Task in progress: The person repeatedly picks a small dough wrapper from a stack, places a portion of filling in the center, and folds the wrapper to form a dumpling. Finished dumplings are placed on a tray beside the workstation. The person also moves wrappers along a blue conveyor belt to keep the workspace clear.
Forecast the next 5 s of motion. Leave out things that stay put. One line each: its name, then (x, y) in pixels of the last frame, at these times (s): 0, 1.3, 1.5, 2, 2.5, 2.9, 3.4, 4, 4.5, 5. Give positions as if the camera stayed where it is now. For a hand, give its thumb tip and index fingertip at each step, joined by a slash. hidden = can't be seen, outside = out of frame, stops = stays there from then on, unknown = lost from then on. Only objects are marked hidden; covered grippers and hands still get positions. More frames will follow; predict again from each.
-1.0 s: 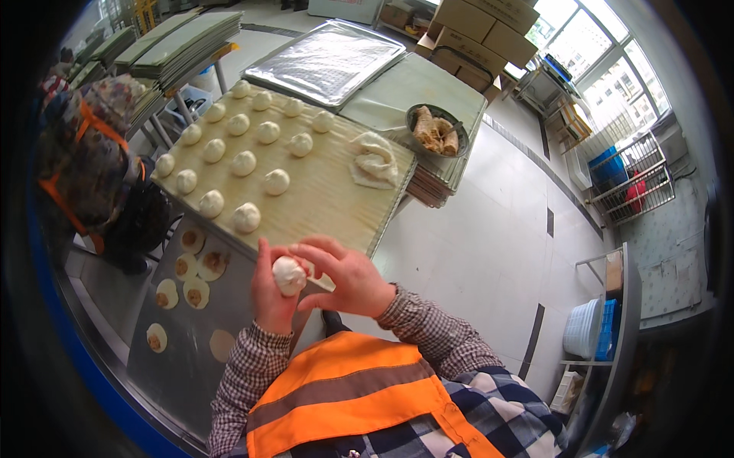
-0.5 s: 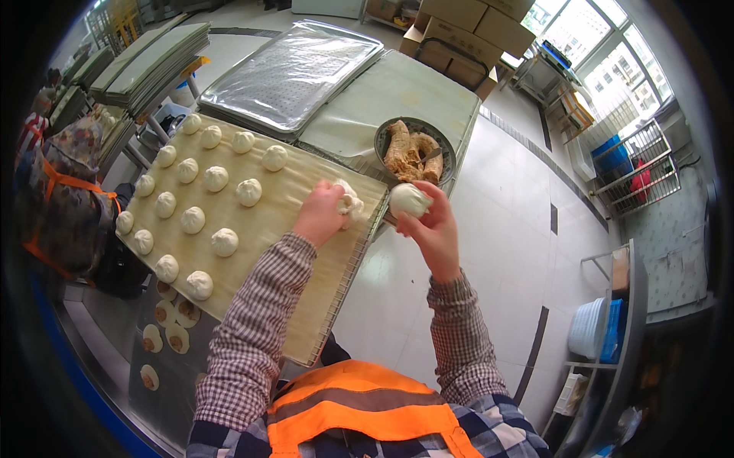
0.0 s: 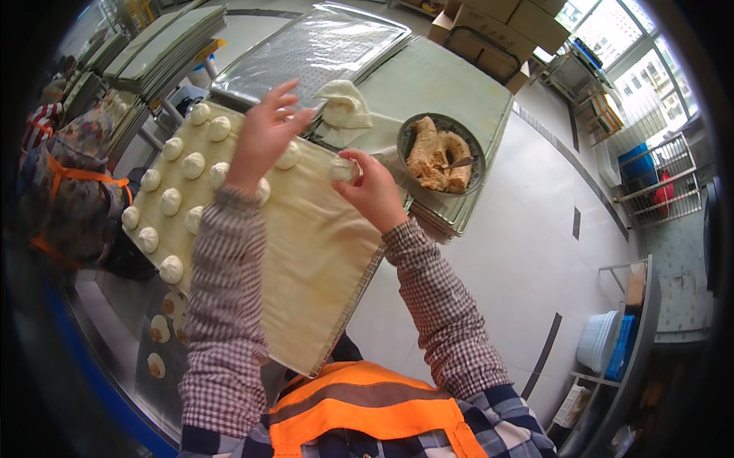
dough wrapper with filling: (180, 329) (192, 346) (189, 379) (188, 411) (202, 412) (203, 403) (203, 402) (202, 403) (204, 397) (200, 396)
left hand: (305, 112)/(297, 92) (186, 340)/(189, 334) (181, 379)/(185, 364) (190, 408)/(187, 394) (199, 408)/(198, 391) (203, 400)/(198, 385) (200, 401)/(197, 388) (197, 402)/(195, 390) (195, 399)/(195, 385) (177, 402)/(189, 392)
right hand: (340, 186)/(345, 159) (220, 358)/(210, 347) (185, 368)/(184, 359) (185, 399)/(180, 393) (198, 401)/(192, 394) stops

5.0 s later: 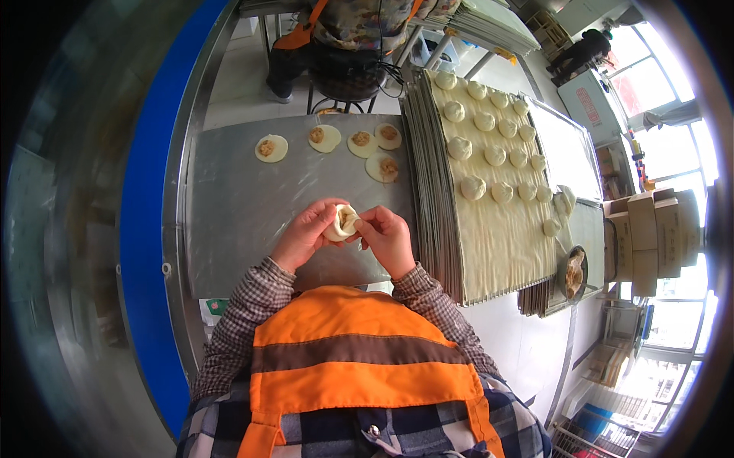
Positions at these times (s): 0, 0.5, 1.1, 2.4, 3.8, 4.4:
dough wrapper with filling: (341, 222) (335, 233) (344, 233) (347, 239) (533, 227) (533, 227)
dough wrapper with filling: (383, 167) (383, 167) (383, 167) (383, 167) (373, 174) (363, 187)
left hand: (328, 201)/(346, 209) (324, 198)/(346, 230) (333, 218)/(351, 221) (340, 199)/(358, 226) (385, 170)/(376, 157) (364, 180)/(364, 174)
right hand: (353, 228)/(356, 221) (350, 238)/(352, 227) (361, 238)/(362, 229) (357, 252)/(359, 236) (534, 263)/(548, 251) (451, 228)/(454, 212)

